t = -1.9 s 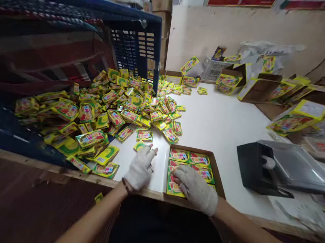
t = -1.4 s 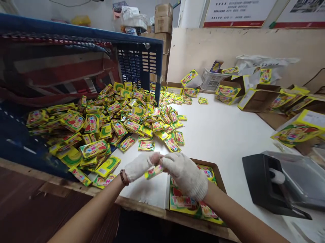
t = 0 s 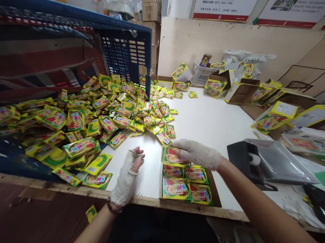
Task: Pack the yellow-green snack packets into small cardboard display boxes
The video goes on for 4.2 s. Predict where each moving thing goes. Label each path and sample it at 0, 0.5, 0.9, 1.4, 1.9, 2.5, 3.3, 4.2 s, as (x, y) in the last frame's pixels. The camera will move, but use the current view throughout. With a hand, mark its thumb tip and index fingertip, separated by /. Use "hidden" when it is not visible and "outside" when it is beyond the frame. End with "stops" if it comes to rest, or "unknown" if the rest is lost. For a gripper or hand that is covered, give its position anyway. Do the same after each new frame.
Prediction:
yellow-green snack packet: (174, 156) (170, 170) (169, 169) hidden hidden hidden hidden hidden
yellow-green snack packet: (98, 163) (98, 163) (125, 153) (150, 154) (171, 170) stops
yellow-green snack packet: (117, 140) (117, 140) (117, 140) (119, 141) (136, 150) (169, 145) (170, 154) (176, 155)
left hand: (139, 157)/(138, 148) (143, 168)/(141, 156) (128, 159)/(129, 152) (121, 145)/(117, 142) (122, 149)/(127, 147) (141, 159)/(142, 152) (168, 157)/(167, 148) (166, 154)/(162, 145)
right hand: (173, 151)/(166, 150) (171, 164)/(168, 167) (168, 157)/(164, 154) (155, 148)/(157, 150) (136, 144)/(137, 143) (169, 143)/(163, 137) (174, 153)/(168, 148) (188, 159)/(187, 148)

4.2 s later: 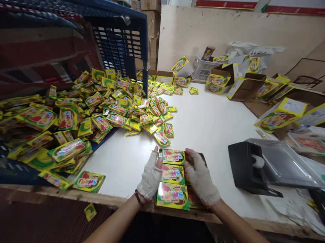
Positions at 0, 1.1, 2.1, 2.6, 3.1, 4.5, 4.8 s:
yellow-green snack packet: (173, 157) (160, 155) stops
yellow-green snack packet: (89, 181) (94, 182) (184, 191) (186, 197) (183, 198) (187, 197) (187, 197)
yellow-green snack packet: (69, 149) (69, 149) (69, 149) (101, 155) (139, 161) (196, 166) (186, 179)
left hand: (162, 156)/(158, 146) (98, 179)/(99, 174) (177, 192)/(175, 168) (99, 155)/(99, 147) (137, 171)/(129, 151) (206, 242)/(189, 217) (189, 209)/(183, 205)
right hand: (185, 161)/(185, 149) (167, 174)/(173, 152) (193, 176)/(194, 155) (191, 182)/(186, 183) (188, 195)/(185, 190) (198, 160)/(187, 143) (183, 172)/(177, 168)

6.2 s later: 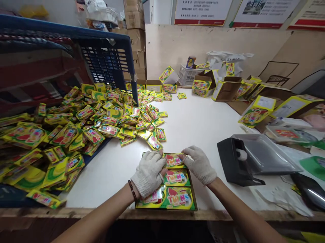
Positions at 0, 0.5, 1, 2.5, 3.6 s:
yellow-green snack packet: (154, 142) (154, 142) (154, 142) (170, 147) (171, 145)
left hand: (167, 169)/(167, 164) (177, 181)/(173, 175) (146, 138)/(151, 135) (166, 154)/(168, 141) (164, 142)/(172, 143)
right hand: (182, 156)/(181, 155) (180, 161)/(178, 155) (178, 171)/(178, 171) (186, 170)/(187, 156) (182, 151)/(177, 144)

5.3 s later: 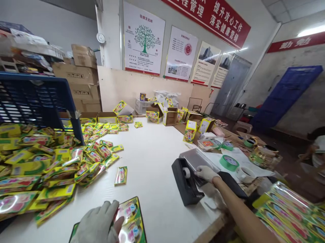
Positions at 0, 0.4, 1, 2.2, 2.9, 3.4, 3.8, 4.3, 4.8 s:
cardboard display box of snack packets: (113, 229) (112, 235) outside outside outside outside outside outside outside
clear plastic lid: (199, 164) (198, 163) (195, 167) outside outside outside outside outside outside
left hand: (119, 214)/(117, 206) (118, 214)/(117, 206) (111, 206)/(106, 185) (109, 232)/(119, 219) outside/(145, 213) outside/(145, 213) outside/(145, 213) outside/(146, 214) (142, 235)/(145, 213)
right hand: (196, 172)/(200, 173) (193, 169)/(195, 168) (193, 153)/(190, 154) (134, 201)/(130, 205) outside (197, 185)/(197, 190) (203, 205)/(205, 212) (192, 217)/(200, 226) (143, 240)/(154, 236)

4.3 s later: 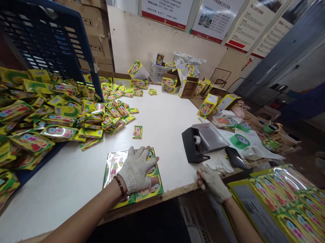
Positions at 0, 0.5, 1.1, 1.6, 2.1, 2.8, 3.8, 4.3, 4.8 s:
cardboard display box of snack packets: (133, 178) (134, 176) (133, 173) (146, 154) (145, 154) (144, 154) (143, 156) (149, 147) (149, 147)
clear plastic lid: (133, 175) (134, 174) (133, 172) (145, 152) (145, 152) (145, 152) (142, 153) (149, 145) (149, 145)
left hand: (158, 180)/(158, 158) (156, 169)/(158, 158) (120, 209)/(137, 196) (144, 175)/(152, 171) (142, 174)/(146, 175) (147, 178)/(150, 173) (122, 182)/(133, 173) (145, 169)/(149, 165) (144, 172)/(148, 175)
right hand: (196, 167)/(200, 174) (157, 171)/(164, 171) (211, 150)/(208, 151) (210, 158)/(207, 161) (196, 163)/(199, 169) (151, 173)/(153, 183) (159, 175)/(153, 161) unknown

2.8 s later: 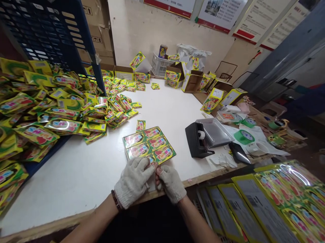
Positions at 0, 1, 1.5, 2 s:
cardboard display box of snack packets: (149, 148) (146, 150) (152, 142) (153, 142)
clear plastic lid: (149, 146) (146, 148) (153, 139) (153, 139)
left hand: (152, 172)/(154, 167) (127, 175)/(138, 167) (149, 163)/(153, 160) (148, 166)/(152, 169)
right hand: (156, 167)/(157, 176) (163, 169)/(157, 155) unknown

